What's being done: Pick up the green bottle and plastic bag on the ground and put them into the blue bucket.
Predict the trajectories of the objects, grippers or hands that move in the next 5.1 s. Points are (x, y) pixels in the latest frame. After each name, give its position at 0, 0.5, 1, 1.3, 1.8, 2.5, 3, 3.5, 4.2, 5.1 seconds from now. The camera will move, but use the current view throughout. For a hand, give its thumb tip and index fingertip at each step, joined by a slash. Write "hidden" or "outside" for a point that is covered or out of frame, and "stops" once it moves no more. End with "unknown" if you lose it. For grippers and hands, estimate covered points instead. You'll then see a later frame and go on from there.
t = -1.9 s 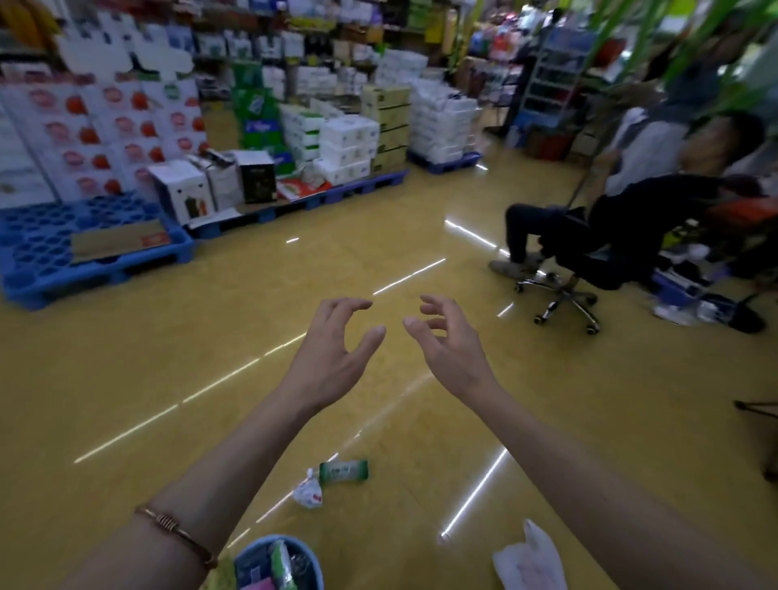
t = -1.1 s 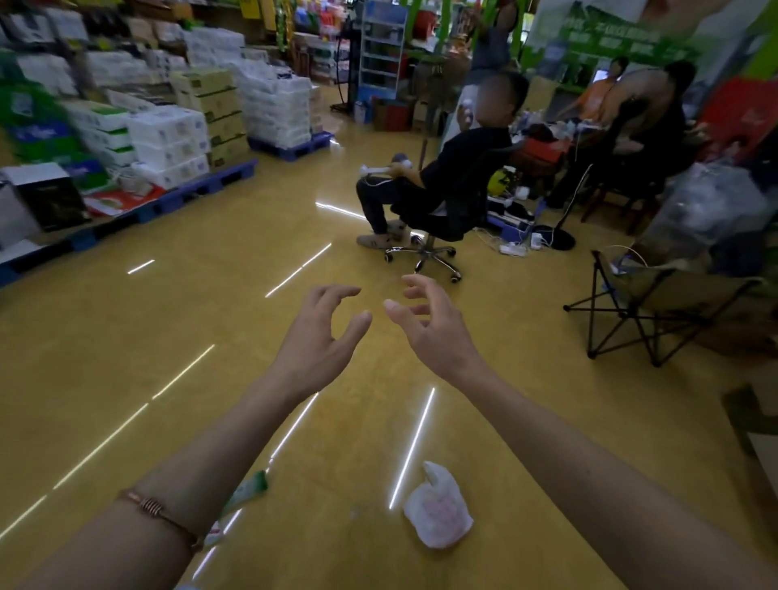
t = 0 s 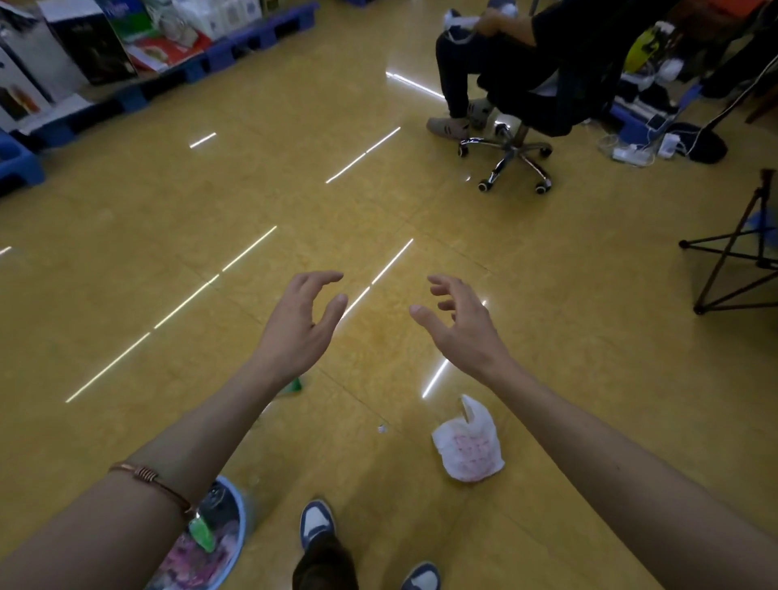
green plastic bottle with white cap: (292, 386) (292, 386) (292, 386) (292, 386) (268, 390) (278, 390) (305, 342) (321, 312) (340, 128) (431, 111)
small crumpled white plastic bag: (243, 416) (243, 416) (243, 416) (243, 416) (251, 414) (263, 414) (287, 360) (288, 332) (252, 144) (298, 68)
left hand: (344, 294)/(343, 272) (263, 320)/(258, 303) (258, 371)/(253, 359) (238, 401)/(237, 380) (266, 419)/(236, 397) (262, 418)/(258, 413) (290, 367)/(285, 357) (290, 336)/(283, 323) (245, 140)/(234, 115) (311, 79)/(281, 18)
right hand: (412, 303)/(427, 272) (306, 312)/(316, 288) (290, 359)/(293, 338) (280, 378)/(281, 357) (284, 396)/(271, 377) (294, 398)/(282, 376) (312, 360)/(316, 345) (323, 337)/(333, 316) (314, 168)/(342, 139) (400, 134)/(433, 122)

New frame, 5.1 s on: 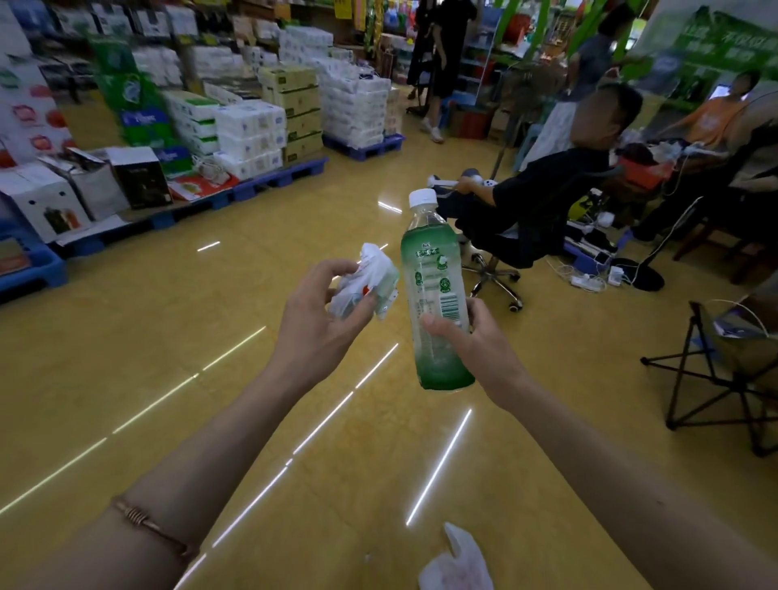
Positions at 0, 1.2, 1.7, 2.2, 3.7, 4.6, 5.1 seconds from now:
green plastic bottle with white cap: (435, 294) outside outside outside outside outside outside
small crumpled white plastic bag: (366, 285) hidden hidden outside outside outside outside
left hand: (375, 293)/(365, 269) outside unknown
right hand: (422, 319)/(438, 303) outside outside outside outside outside outside

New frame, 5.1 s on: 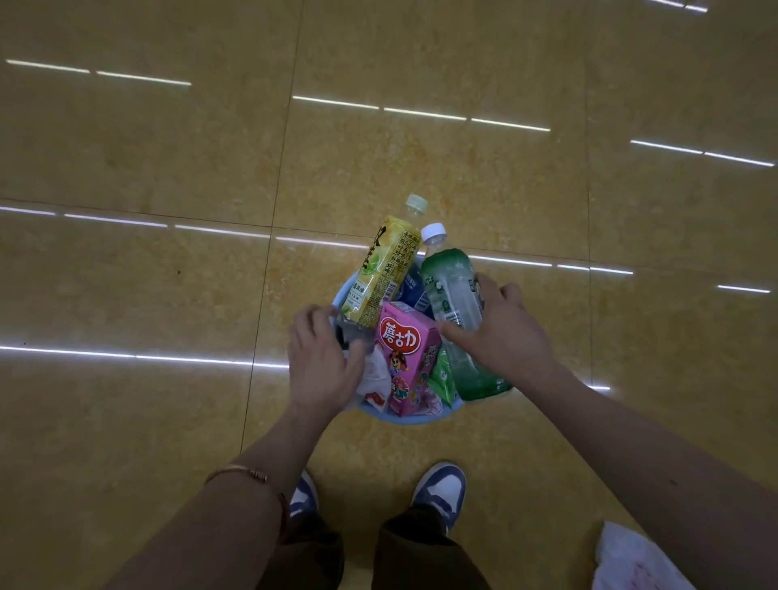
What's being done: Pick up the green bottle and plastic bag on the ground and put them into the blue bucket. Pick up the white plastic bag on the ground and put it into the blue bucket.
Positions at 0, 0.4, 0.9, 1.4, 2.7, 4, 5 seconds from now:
green plastic bottle with white cap: (459, 314) (462, 325) (457, 334) (458, 335) (445, 341) (445, 341) hidden
small crumpled white plastic bag: (372, 378) (375, 379) (377, 365) (373, 365) (391, 404) hidden hidden
left hand: (358, 336)/(337, 315) (385, 353)/(354, 290) (373, 349)/(348, 288) (382, 374)/(354, 283) (436, 318)/(399, 246) unknown
right hand: (436, 317)/(477, 268) (438, 330)/(483, 290) (430, 338)/(483, 306) (426, 339)/(501, 294) (511, 315)/(586, 274) unknown

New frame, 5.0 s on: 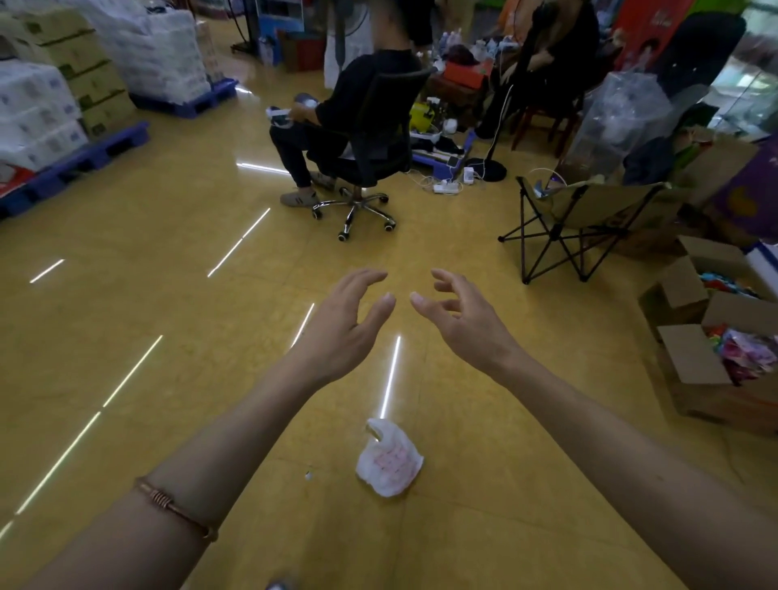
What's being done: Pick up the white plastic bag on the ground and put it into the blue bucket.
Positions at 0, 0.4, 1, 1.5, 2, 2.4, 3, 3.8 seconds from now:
white plastic carrier bag with red print: (389, 460) (389, 460) (389, 460) (389, 460) (389, 460) (389, 460) (388, 474) (387, 480)
left hand: (392, 292)/(389, 263) (355, 256)/(357, 241) (357, 302)/(356, 290) (353, 368)/(355, 365) (365, 412)/(366, 399) (373, 417)/(374, 404) (370, 424)/(372, 411) (373, 435)/(375, 423)
right hand: (414, 291)/(432, 264) (392, 264)/(413, 244) (389, 311)/(405, 295) (376, 379)/(388, 364) (375, 416)/(387, 401) (376, 438)/(391, 414) (377, 477)/(386, 438) (384, 462)/(378, 453)

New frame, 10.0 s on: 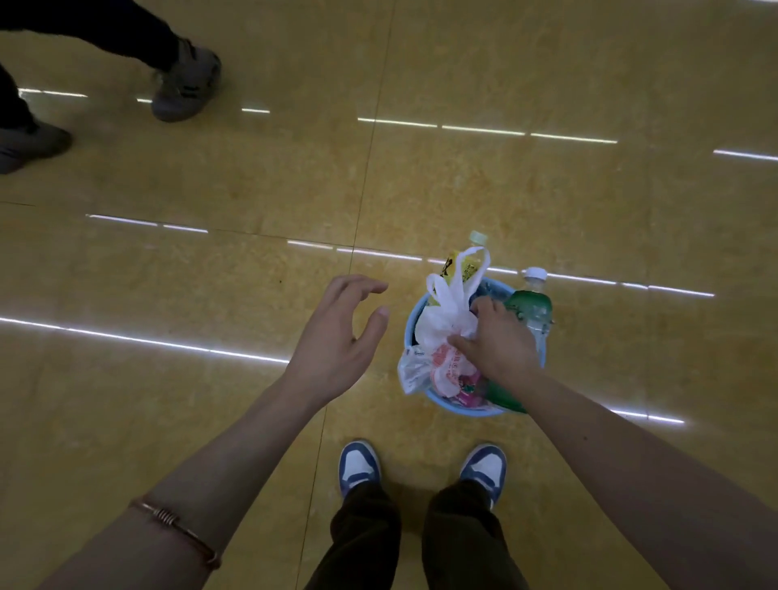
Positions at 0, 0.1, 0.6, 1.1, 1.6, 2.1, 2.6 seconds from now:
white plastic carrier bag with red print: (447, 336) (447, 333) (432, 321) (454, 325) (444, 334) stops
left hand: (382, 307)/(389, 286) (377, 309)/(384, 289) (386, 303)/(392, 283) (400, 307)/(406, 290) (397, 311)/(402, 294) (403, 313)/(410, 297) (401, 307)/(409, 293)
right hand: (450, 334)/(475, 310) (443, 339)/(476, 302) (435, 339)/(456, 276) (446, 369)/(464, 348) (435, 370)/(438, 337) (431, 363)/(448, 342) (431, 353)/(445, 333)

